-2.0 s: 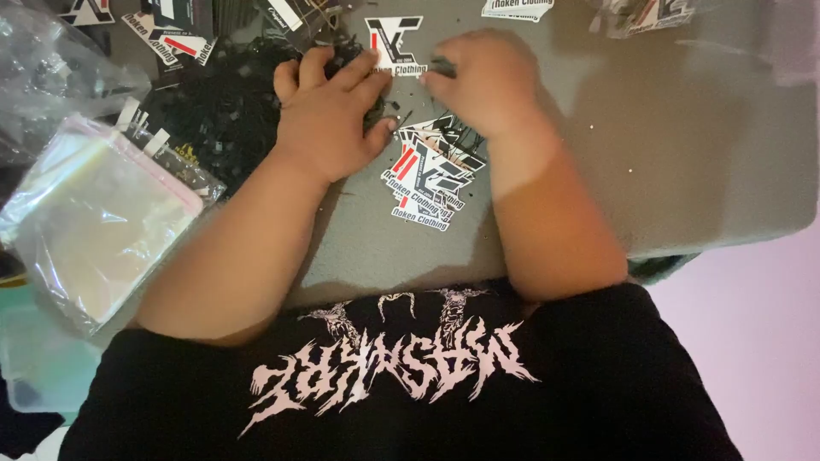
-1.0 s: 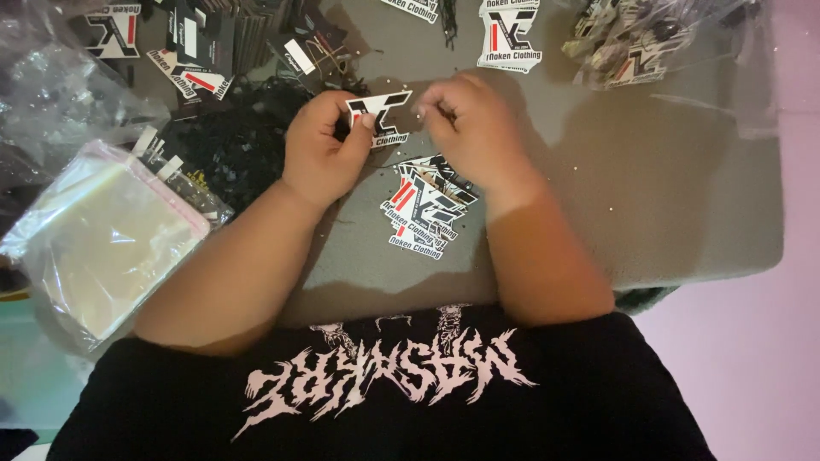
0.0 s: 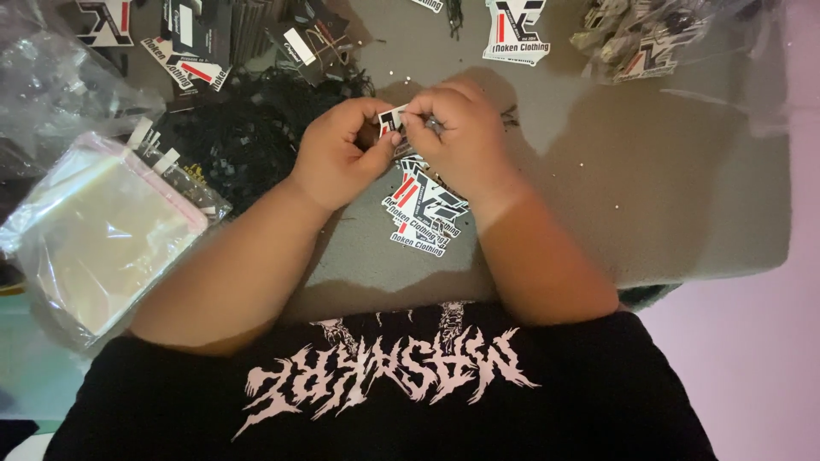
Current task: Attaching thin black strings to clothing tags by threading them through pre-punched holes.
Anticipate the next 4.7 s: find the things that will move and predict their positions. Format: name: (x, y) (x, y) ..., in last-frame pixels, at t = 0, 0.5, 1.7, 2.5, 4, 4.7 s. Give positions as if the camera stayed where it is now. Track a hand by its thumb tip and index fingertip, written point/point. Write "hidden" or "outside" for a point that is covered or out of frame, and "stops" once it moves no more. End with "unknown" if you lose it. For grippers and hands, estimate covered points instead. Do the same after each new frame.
white logo clothing tag with black back: (393, 125) (395, 126) (395, 138) (422, 191) (416, 187) (392, 125)
thin black string: (432, 124) (429, 128) (426, 137) (428, 107) (431, 143) (445, 111)
left hand: (393, 139)/(395, 117) (393, 141)/(394, 116) (385, 135)/(403, 125) (411, 178)/(421, 180) (408, 164)/(414, 165) (376, 113)/(374, 106)
right hand: (409, 115)/(412, 118) (413, 118)/(416, 127) (412, 124)/(417, 140) (434, 108)/(430, 107) (412, 158)/(402, 154) (429, 109)/(426, 117)

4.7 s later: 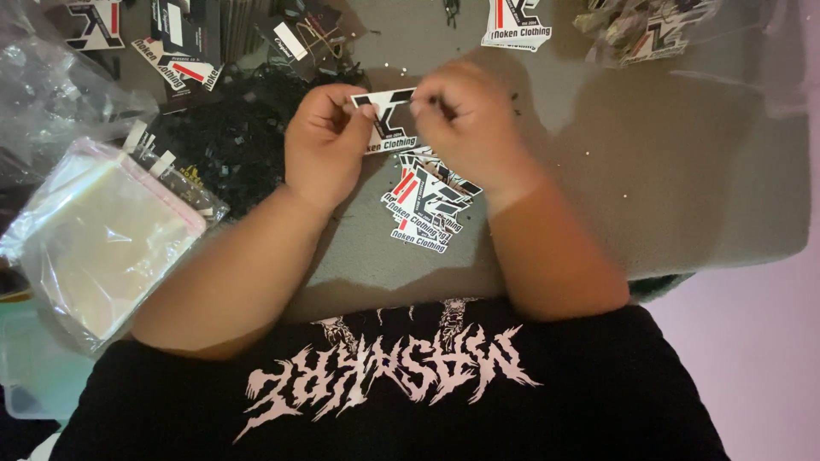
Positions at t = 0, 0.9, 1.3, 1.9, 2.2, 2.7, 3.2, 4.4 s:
white logo clothing tag with black back: (386, 120) (387, 131) (392, 121) (387, 118) (389, 137) (381, 134) (379, 136) (381, 147)
thin black string: (438, 104) (420, 129) (408, 125) (401, 112) hidden hidden hidden (420, 137)
left hand: (368, 109)/(366, 101) (392, 133)/(392, 110) (392, 138)/(391, 124) (380, 122)/(386, 105) (375, 117)/(369, 81) (376, 130)/(394, 114) (375, 127)/(384, 104) (385, 138)/(388, 107)
right hand: (421, 103)/(419, 111) (413, 113)/(416, 127) (405, 119)/(408, 126) (407, 112)/(408, 126) (410, 115)/(407, 119) (399, 116)/(403, 126) (404, 117)/(406, 132) (403, 121)/(405, 137)

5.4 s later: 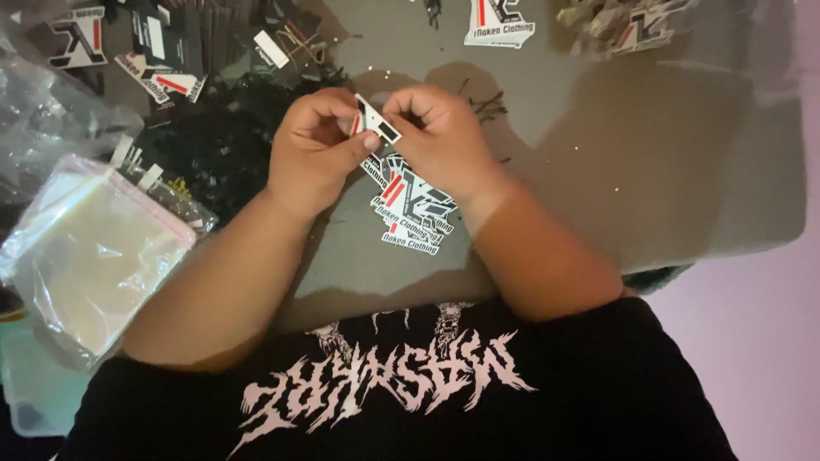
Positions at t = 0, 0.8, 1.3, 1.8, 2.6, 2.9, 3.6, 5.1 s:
white logo clothing tag with black back: (375, 127) (382, 142) (383, 148) (384, 145) (390, 146) (386, 143) (399, 179) hidden
thin black string: hidden (391, 106) hidden hidden hidden hidden (455, 128) hidden
left hand: (386, 140)/(360, 113) (368, 127)/(373, 117) (372, 134)/(371, 121) (377, 130)/(372, 114) (378, 137)/(372, 136) (379, 142)/(374, 141) (382, 157)/(380, 131) (409, 246)/(395, 177)
right hand: (384, 118)/(383, 125) (394, 103)/(389, 94) (389, 131)/(381, 128) (387, 129)/(381, 128) (403, 143)/(389, 123) (387, 140)/(385, 125) (497, 57)/(506, 48) (415, 273)/(443, 170)

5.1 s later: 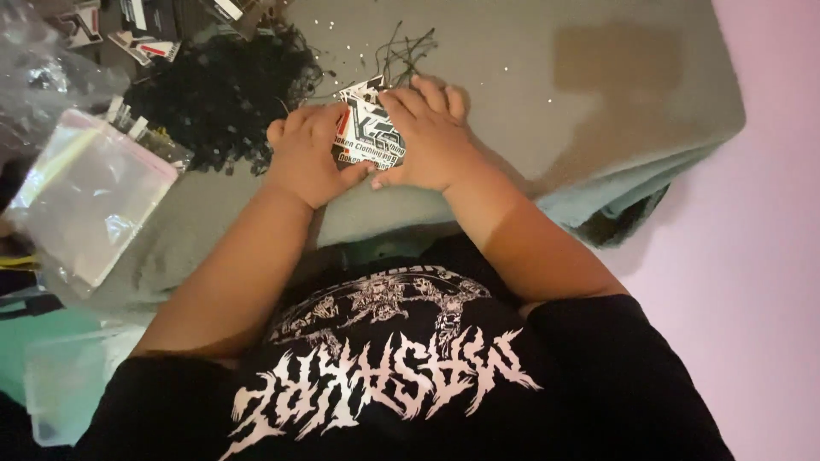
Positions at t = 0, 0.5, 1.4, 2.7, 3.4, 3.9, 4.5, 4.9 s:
bunch of strung clothing tags: (370, 129) (370, 132) (371, 128) (369, 149) (369, 144) (370, 144) (366, 154) (360, 155)
left hand: (367, 170)/(345, 107) (367, 168)/(355, 127) (364, 163)/(350, 121) (370, 182)/(351, 129) (361, 174)/(355, 128) (372, 178)/(356, 119) (383, 185)/(349, 120) (383, 188)/(340, 111)
right hand: (374, 188)/(382, 93) (379, 181)/(371, 105) (376, 167)/(386, 90) (377, 187)/(371, 118) (389, 171)/(373, 104) (398, 145)/(367, 89) (377, 165)/(379, 135) (383, 160)/(376, 146)

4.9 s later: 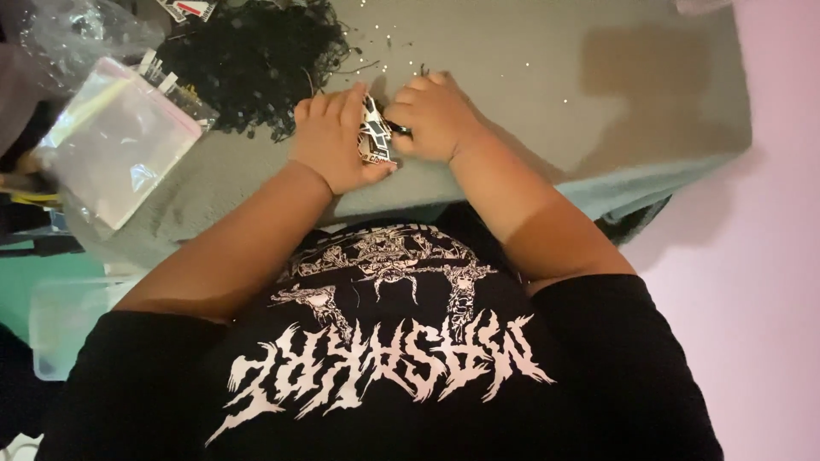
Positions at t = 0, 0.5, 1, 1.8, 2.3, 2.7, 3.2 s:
left hand: (394, 167)/(362, 84) (366, 140)/(362, 89) (383, 153)/(368, 94) (364, 151)/(368, 93) (358, 147)/(361, 112) (366, 150)/(372, 106) (368, 149)/(370, 108)
right hand: (397, 138)/(392, 123) (404, 145)/(391, 118) (396, 135)/(403, 129) (420, 96)/(432, 106) (476, 51)/(476, 29) (389, 162)/(381, 74) (391, 130)/(398, 128)

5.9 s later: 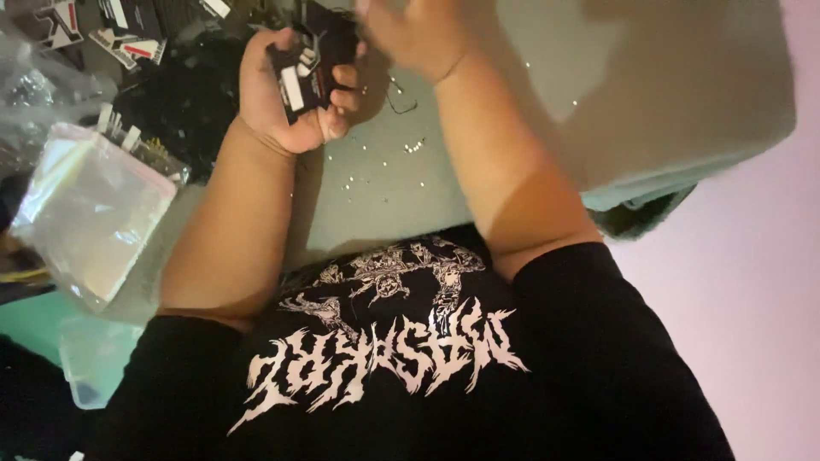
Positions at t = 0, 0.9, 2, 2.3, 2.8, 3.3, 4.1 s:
bunch of strung clothing tags: (314, 64) (284, 29) (302, 34) (327, 74) (343, 81) (338, 87) (345, 94)
left hand: (287, 42)/(355, 53) (256, 11)/outside (294, 42)/(344, 28) (308, 84)/(362, 88) (334, 87)/(376, 91) (320, 90)/(380, 85) (329, 92)/(378, 81)

